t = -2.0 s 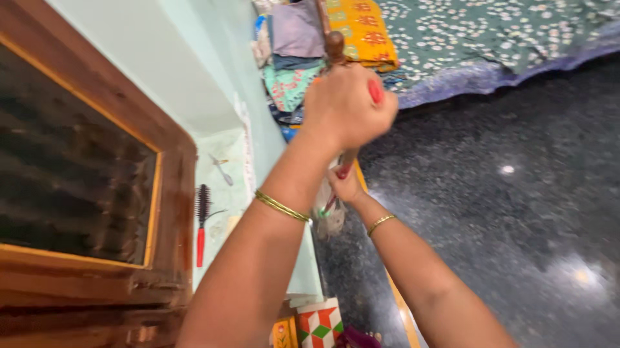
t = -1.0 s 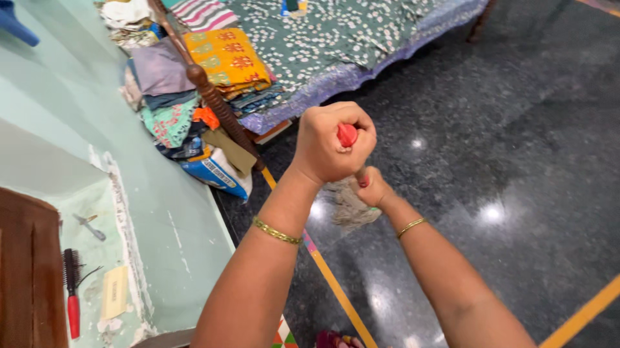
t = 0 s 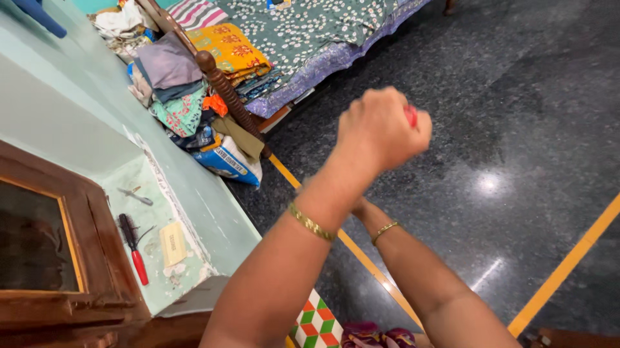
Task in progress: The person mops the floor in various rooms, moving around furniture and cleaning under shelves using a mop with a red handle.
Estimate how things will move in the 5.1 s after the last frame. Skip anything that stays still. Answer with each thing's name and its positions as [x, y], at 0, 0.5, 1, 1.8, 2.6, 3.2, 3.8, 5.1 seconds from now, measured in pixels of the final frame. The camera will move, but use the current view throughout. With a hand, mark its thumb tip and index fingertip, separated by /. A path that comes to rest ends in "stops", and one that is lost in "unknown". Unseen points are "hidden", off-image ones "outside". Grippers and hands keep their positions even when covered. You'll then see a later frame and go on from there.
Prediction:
string mop with red handle: [351, 198] [348, 200] [396, 191] [383, 173] [403, 193] [341, 157] [416, 169] [486, 165]
left hand: [418, 110]/[399, 116] [393, 67]/[399, 79] [427, 174]/[427, 177] [378, 130]/[380, 140] [377, 134]/[384, 139] [270, 93]/[285, 87] [397, 121]/[404, 128] [511, 66]/[506, 76]
right hand: [327, 171]/[324, 167] [330, 197]/[340, 208] [375, 167]/[367, 164] [372, 167]/[376, 172] [402, 194]/[406, 200] [339, 167]/[356, 162] [404, 169]/[409, 181] [478, 167]/[475, 177]

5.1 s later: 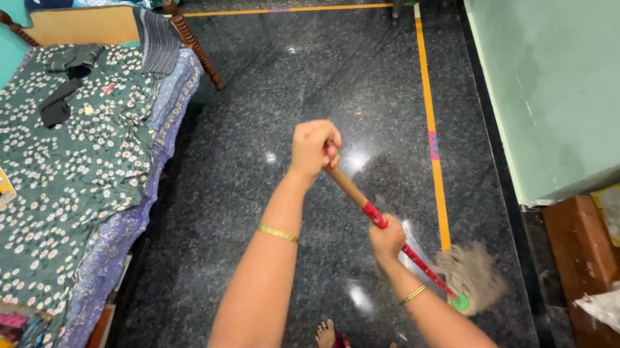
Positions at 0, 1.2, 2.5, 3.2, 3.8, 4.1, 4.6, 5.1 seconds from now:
string mop with red handle: [386, 228] [320, 146] [416, 157] [373, 131] [364, 143] [404, 143] [455, 197] [569, 287]
left hand: [331, 130]/[336, 144] [265, 94]/[278, 108] [392, 80]/[379, 111] [377, 106]/[368, 132] [299, 46]/[297, 76] [369, 63]/[358, 88] [441, 59]/[421, 85] outside/[604, 174]
right hand: [373, 212]/[378, 224] [306, 158]/[310, 160] [407, 146]/[406, 164] [343, 143]/[348, 137] [345, 148]/[348, 153] [386, 144]/[389, 149] [433, 184]/[433, 189] [537, 261]/[535, 269]

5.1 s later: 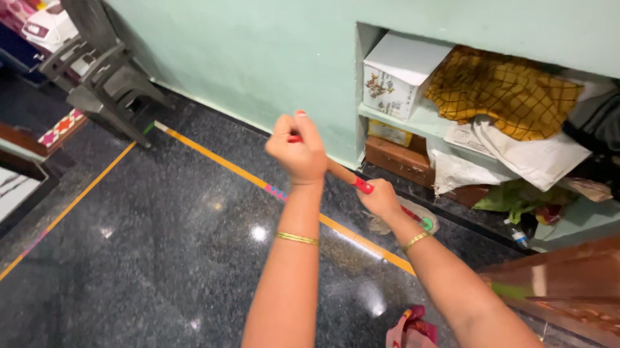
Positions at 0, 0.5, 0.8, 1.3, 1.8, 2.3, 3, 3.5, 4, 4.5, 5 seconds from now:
string mop with red handle: [373, 191] [459, 196] [503, 205] outside outside [509, 193] [581, 340] [471, 251] [402, 180] [385, 192] [439, 207]
carved brown wooden door: [572, 285] [572, 285] [572, 285] [572, 285] outside outside outside outside stops
left hand: [298, 115]/[302, 139] [477, 91]/[468, 116] [597, 74]/[563, 104] outside outside outside outside [577, 273]/[588, 282] [408, 148]/[416, 158] [333, 145]/[337, 147] [365, 163]/[368, 163]
right hand: [357, 189]/[362, 193] [436, 205]/[450, 170] [491, 177]/[522, 130] outside outside outside outside [485, 228]/[496, 231] [402, 182]/[408, 179] [369, 193]/[380, 193] [409, 211]/[418, 202]

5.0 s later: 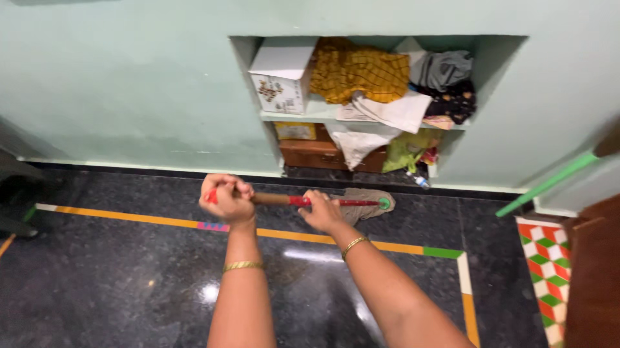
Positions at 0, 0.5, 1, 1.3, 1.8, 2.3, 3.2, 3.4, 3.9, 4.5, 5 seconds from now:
string mop with red handle: [314, 202] [412, 206] [428, 244] [370, 265] [284, 322] [319, 332] [470, 307] [433, 316] outside outside outside
left hand: [227, 183]/[230, 181] [366, 161]/[373, 161] [440, 227]/[449, 231] [363, 281]/[370, 296] [296, 334]/[295, 329] [345, 310]/[326, 307] outside outside outside outside outside
right hand: [299, 213]/[305, 203] [387, 211]/[394, 198] [406, 234]/[416, 234] [357, 254]/[369, 251] [269, 277]/[273, 267] [298, 287]/[313, 300] [434, 284]/[438, 276] [396, 290]/[407, 290] outside outside outside

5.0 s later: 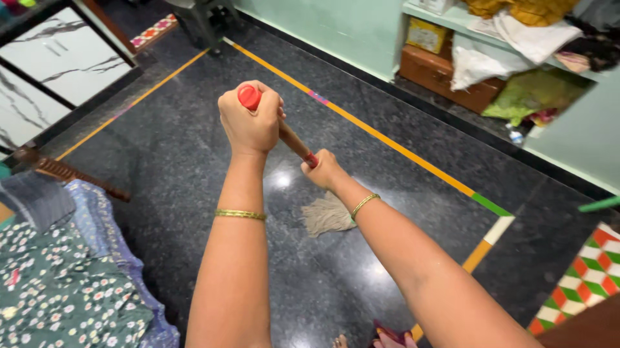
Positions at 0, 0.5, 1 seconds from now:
string mop with red handle: [316, 165] [446, 176] [510, 210]
left hand: [269, 91]/[280, 104] [435, 108]/[437, 117] [477, 175]/[480, 189]
right hand: [305, 165]/[314, 172] [418, 166]/[423, 171] [479, 204]/[487, 207]

